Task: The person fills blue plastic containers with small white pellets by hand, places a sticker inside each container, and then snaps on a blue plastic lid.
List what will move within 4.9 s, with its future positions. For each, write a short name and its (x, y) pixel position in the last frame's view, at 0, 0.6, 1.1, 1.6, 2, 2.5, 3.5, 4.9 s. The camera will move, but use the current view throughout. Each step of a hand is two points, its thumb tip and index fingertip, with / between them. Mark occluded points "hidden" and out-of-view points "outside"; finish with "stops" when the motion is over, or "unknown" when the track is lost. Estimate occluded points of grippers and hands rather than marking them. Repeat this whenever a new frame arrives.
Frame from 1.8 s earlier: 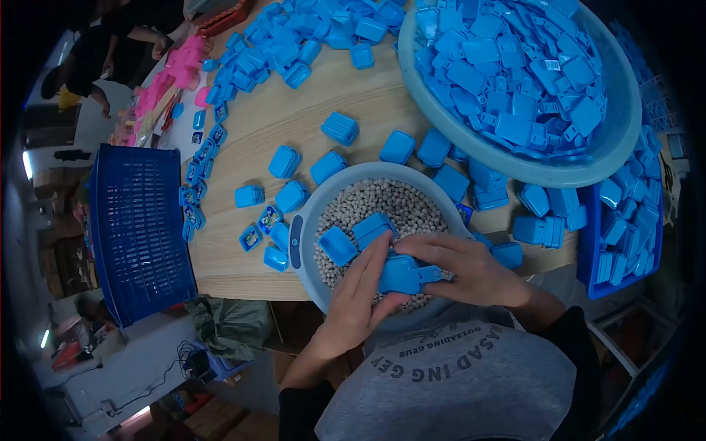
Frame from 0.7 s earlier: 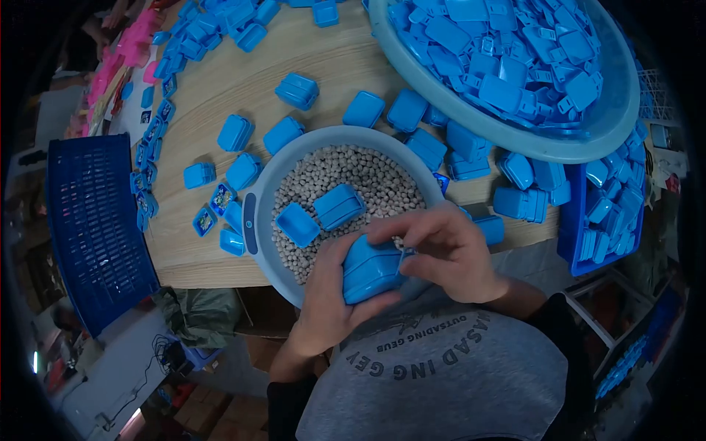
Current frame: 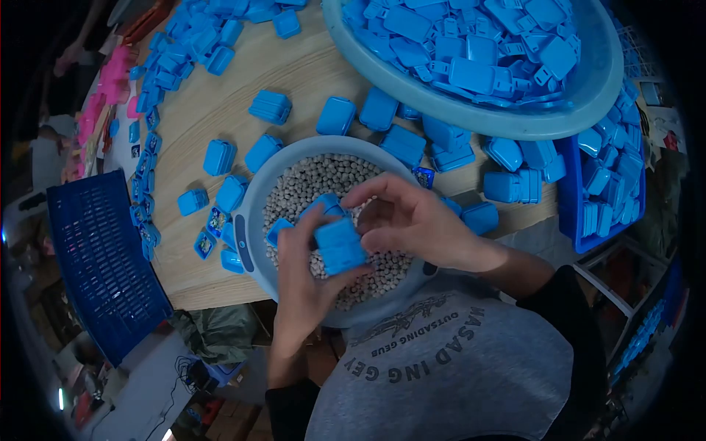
blue plastic container: (340, 245) (341, 278) (364, 271) (440, 167) stops
blue plastic lid with tab: (345, 260) (345, 295) (361, 266) hidden hidden hidden hidden hidden
blue plastic container: (279, 232) (279, 232) (279, 232) (279, 232) (279, 232) (291, 254) (366, 279) (354, 255)
small blue insert with sticker: (217, 222) (217, 222) (217, 222) (217, 222) (192, 251) (315, 289) (327, 284) (327, 284)
left hand: (368, 271)/(322, 213) (381, 301)/(329, 252) (391, 294)/(353, 237) (206, 224)/(198, 223) (189, 253)/(188, 253) (307, 285)/(300, 277) (204, 261)/(194, 254) (351, 285)/(314, 239)
right hand: (362, 241)/(351, 206) (378, 282)/(382, 267) (390, 273)/(368, 229) (448, 189)/(434, 165) (329, 237)/(303, 216) (292, 245)/(277, 237) (388, 280)/(382, 274) (380, 276)/(347, 230)

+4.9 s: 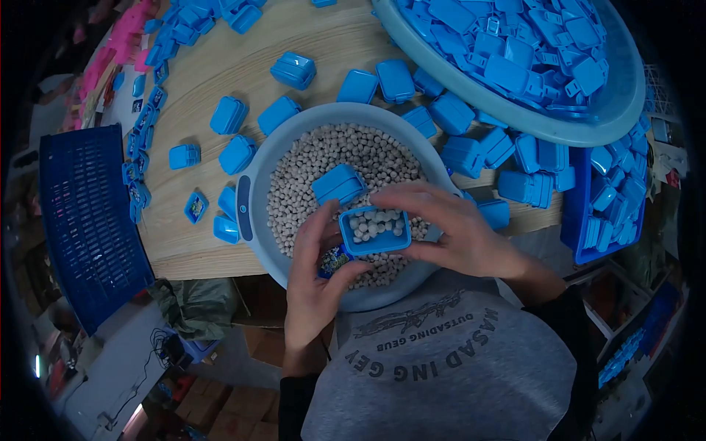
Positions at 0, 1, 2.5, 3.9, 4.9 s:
blue plastic container: (375, 230) (389, 234) (415, 202) (383, 256) (358, 223)
small blue insert with sticker: (333, 259) (364, 239) hidden hidden hidden
blue plastic lid with tab: hidden hidden (408, 194) (388, 274) (362, 234)
left hand: (366, 264)/(333, 208) (387, 275)/(370, 206) (397, 245)/(409, 193) (405, 300)/(375, 215) (384, 243)/(333, 184)
right hand: (401, 256)/(377, 199) (407, 259)/(388, 198) (429, 229)/(431, 154) (422, 289)/(405, 260) (383, 231)/(387, 195)

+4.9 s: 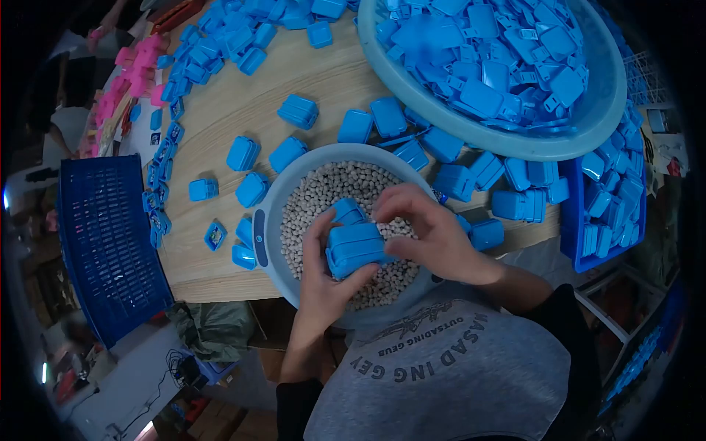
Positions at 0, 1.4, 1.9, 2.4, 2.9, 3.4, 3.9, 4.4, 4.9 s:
blue plastic container: (355, 249) (400, 192) (450, 191) hidden hidden hidden hidden hidden hidden
blue plastic lid with tab: (359, 258) (400, 181) hidden hidden hidden hidden hidden hidden hidden
closed ribbed blue container: (347, 213) (347, 213) (347, 213) (347, 213) (335, 202) (336, 201) (321, 208) stops
small blue insert with sticker: (215, 235) (215, 235) (214, 234) (345, 263) (370, 218) stops
blue plastic container: hidden hidden hidden hidden hidden hidden hidden (271, 41) (239, 194)
left hand: (378, 265)/(334, 217) (305, 243)/(266, 209) (216, 242)/(206, 232) (311, 286)/(294, 259) (233, 257)/(224, 251) (345, 225)/(339, 189) (338, 226)/(324, 195) (329, 229)/(314, 197) (244, 187)/(229, 175)
right hand: (376, 254)/(378, 225) (411, 220)/(408, 183) (441, 193)/(442, 175) (365, 273)/(335, 255) (395, 230)/(365, 211) (390, 163)/(376, 142) (283, 110)/(272, 81) (281, 53)/(275, 31) (265, 252)/(215, 176)

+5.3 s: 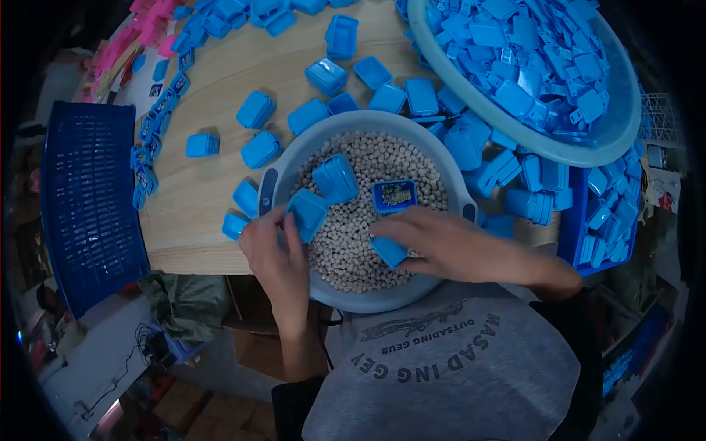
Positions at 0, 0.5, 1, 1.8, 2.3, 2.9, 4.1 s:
small blue insert with sticker: (394, 196) (394, 196) (394, 196) (389, 232) (397, 218) (408, 196) hidden
blue plastic container: (389, 249) (367, 248) (387, 242) (418, 220) (414, 212) (421, 198) (417, 227)
left hand: (290, 220)/(280, 209) (284, 250)/(275, 234) (352, 248)/(352, 226) (392, 264)/(389, 207) (402, 245)/(402, 192) (496, 39)/(490, 26) (397, 259)/(404, 211)
right hand: (401, 263)/(381, 226) (383, 268)/(361, 224) (402, 266)/(386, 208) (423, 250)/(411, 190) (422, 240)/(409, 181) (431, 224)/(429, 166) (433, 247)/(425, 193)

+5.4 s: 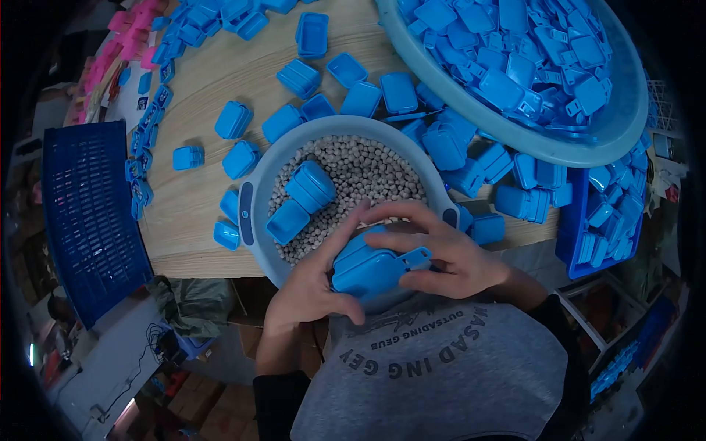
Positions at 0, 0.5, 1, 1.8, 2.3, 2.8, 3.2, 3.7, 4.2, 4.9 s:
blue plastic container: (366, 262) (370, 245) (372, 262) (319, 226) (342, 241) (335, 245) (344, 260) (343, 267) (367, 298) (431, 232)
blue plastic lid with tab: (373, 275) (374, 252) (381, 272) (319, 239) (344, 251) (342, 257) (348, 268) (352, 278) (377, 307) hidden
left hand: (372, 328)/(359, 205) (397, 285)/(357, 199) (401, 290)/(357, 214) (342, 246)/(295, 194) (381, 275)/(339, 205) (377, 274)/(327, 223) (368, 288)/(354, 236) (367, 294)/(346, 240) (394, 316)/(376, 261) (300, 229)/(282, 203)
right hand: (402, 285)/(368, 239) (394, 261)/(368, 210) (399, 259)/(389, 222) (379, 251)/(382, 210) (383, 284)/(385, 267) (382, 278)/(383, 261) (380, 291)/(379, 277) (385, 287)/(380, 271) (403, 293)/(389, 269) (460, 173)/(460, 157)

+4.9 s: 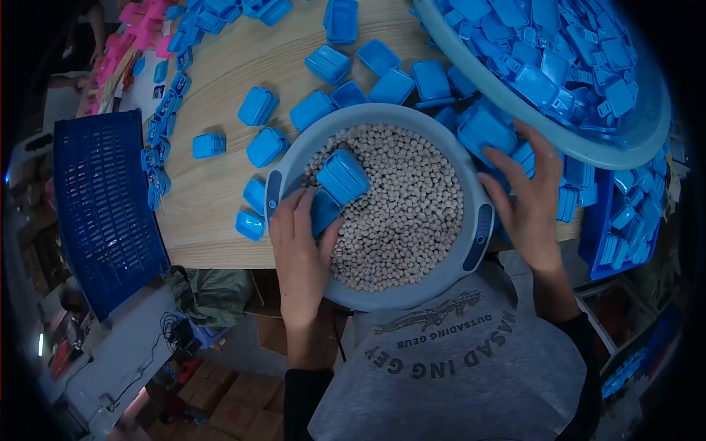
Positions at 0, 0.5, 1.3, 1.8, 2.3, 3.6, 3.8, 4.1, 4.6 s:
blue plastic container: (468, 227) (503, 185) stops
blue plastic container: (323, 212) (365, 223) (364, 259) (381, 232) (386, 220) (396, 236) (407, 239) (414, 246) (436, 226)
small blue insert with sticker: hidden hidden hidden hidden hidden (385, 237) (393, 239) (400, 246) (427, 227)
left hand: (333, 221)/(314, 193) (366, 270)/(302, 219) (371, 285)/(337, 232) (205, 216)/(204, 200) (165, 162)/(155, 158) (404, 266)/(383, 210) (401, 267)/(385, 211) (401, 281)/(388, 222) (494, 18)/(490, 0)
right hand: (500, 169)/(503, 152) (387, 246)/(375, 225) (390, 274)/(372, 232) (407, 257)/(390, 207) (407, 248)/(399, 189) (409, 260)/(407, 212) (420, 268)/(419, 217) (426, 277)/(426, 224) (441, 256)/(445, 200)

